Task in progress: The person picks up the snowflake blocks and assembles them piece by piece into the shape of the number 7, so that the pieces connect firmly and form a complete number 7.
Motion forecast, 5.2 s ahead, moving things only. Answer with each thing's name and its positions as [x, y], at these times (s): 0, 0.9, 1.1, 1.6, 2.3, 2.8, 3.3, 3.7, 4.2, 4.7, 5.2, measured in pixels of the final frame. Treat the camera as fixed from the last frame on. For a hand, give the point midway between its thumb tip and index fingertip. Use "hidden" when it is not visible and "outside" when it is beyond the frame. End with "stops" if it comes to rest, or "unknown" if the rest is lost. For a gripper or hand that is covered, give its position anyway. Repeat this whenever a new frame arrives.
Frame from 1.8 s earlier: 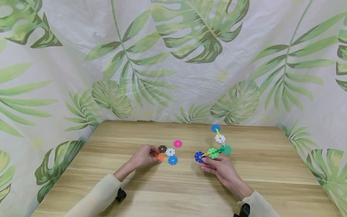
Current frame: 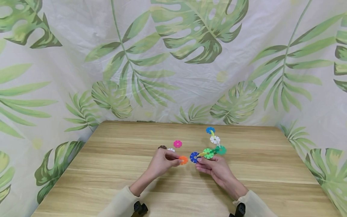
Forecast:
orange snowflake block: [183, 160] [185, 161] [186, 161] [187, 159] [186, 157] [186, 159] [189, 160] stops
left hand: [175, 160] [178, 161] [179, 161] [180, 159] [180, 160] [178, 161] [161, 152] [158, 149] stops

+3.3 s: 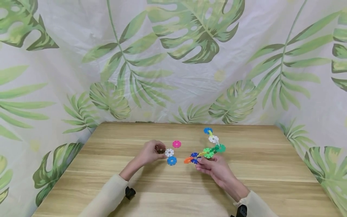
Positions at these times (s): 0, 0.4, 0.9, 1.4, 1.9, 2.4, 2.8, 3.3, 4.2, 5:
brown snowflake block: [160, 149] [162, 149] [162, 149] [161, 149] [162, 150] [171, 155] [176, 158] [180, 160] [183, 161] [184, 159]
left hand: [160, 152] [157, 149] [156, 149] [155, 149] [156, 147] [163, 154] [168, 156] [173, 157] stops

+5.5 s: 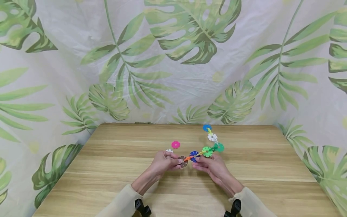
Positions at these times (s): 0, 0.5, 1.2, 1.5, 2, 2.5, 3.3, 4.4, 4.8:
multicolored snowflake block chain: [207, 151] [207, 150] [213, 150] [215, 148] stops
orange snowflake block: [188, 159] [188, 157] [193, 158] [196, 156] stops
brown snowflake block: [183, 161] [183, 160] [188, 161] [190, 159] stops
white snowflake block: [169, 151] [169, 151] [169, 151] [169, 152] [170, 153] [169, 152] [168, 151] [179, 161] [181, 161]
left hand: [175, 159] [175, 158] [180, 159] [172, 153] [163, 153] [164, 151] [162, 149] [172, 159] [173, 161]
right hand: [190, 157] [191, 155] [184, 161] [186, 160] [189, 159] stops

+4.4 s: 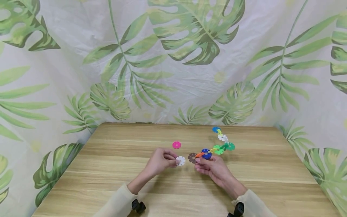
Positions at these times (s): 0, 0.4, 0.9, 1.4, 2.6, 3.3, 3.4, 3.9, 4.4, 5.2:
multicolored snowflake block chain: [219, 149] [217, 150] [218, 150] [217, 151] [216, 150] [222, 149] [223, 149] stops
orange snowflake block: [200, 155] [198, 156] [200, 155] [198, 157] [197, 156] [204, 155] [205, 155] [207, 154] stops
brown snowflake block: [193, 158] [192, 159] [193, 158] [192, 161] [190, 159] [197, 158] [198, 159] [200, 157] stops
white snowflake block: [180, 161] [182, 162] [184, 161] [185, 162] [185, 160] [191, 160] [192, 160] [194, 159] stops
right hand: [190, 158] [189, 158] [189, 158] [188, 160] [187, 160] [194, 159] [195, 159] [197, 157] stops

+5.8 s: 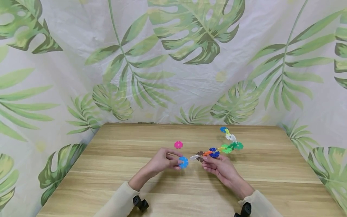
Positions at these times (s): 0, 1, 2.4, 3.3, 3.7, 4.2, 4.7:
multicolored snowflake block chain: [226, 149] [224, 148] [221, 144] [227, 142] stops
orange snowflake block: [207, 154] [205, 154] [203, 150] [209, 149] stops
brown snowflake block: [201, 157] [199, 157] [197, 154] [203, 153] stops
white snowflake block: [194, 157] [193, 159] [191, 155] [197, 155] [200, 155] stops
light blue snowflake block: [183, 162] [185, 162] [184, 158] [190, 158] [193, 158] stops
left hand: [175, 159] [177, 160] [176, 156] [180, 154] [170, 143] stops
right hand: [197, 156] [194, 157] [192, 154] [186, 159] [189, 159] stops

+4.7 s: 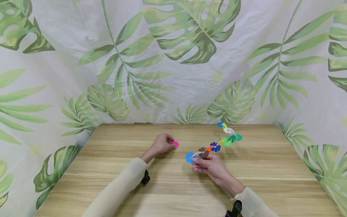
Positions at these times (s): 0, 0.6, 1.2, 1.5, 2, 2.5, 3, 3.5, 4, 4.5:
multicolored snowflake block chain: [226, 142] [225, 143] [226, 143] [227, 143] [227, 143] [225, 143] [222, 140] [222, 140] [220, 136] [216, 137]
pink snowflake block: [175, 143] [175, 145] [181, 150] [181, 155] [182, 160] [181, 160] [181, 160] [182, 158] [184, 165] [184, 167]
left hand: [169, 144] [169, 144] [173, 152] [172, 157] [174, 161] [175, 162] [175, 162] [175, 162] [177, 168] [177, 170]

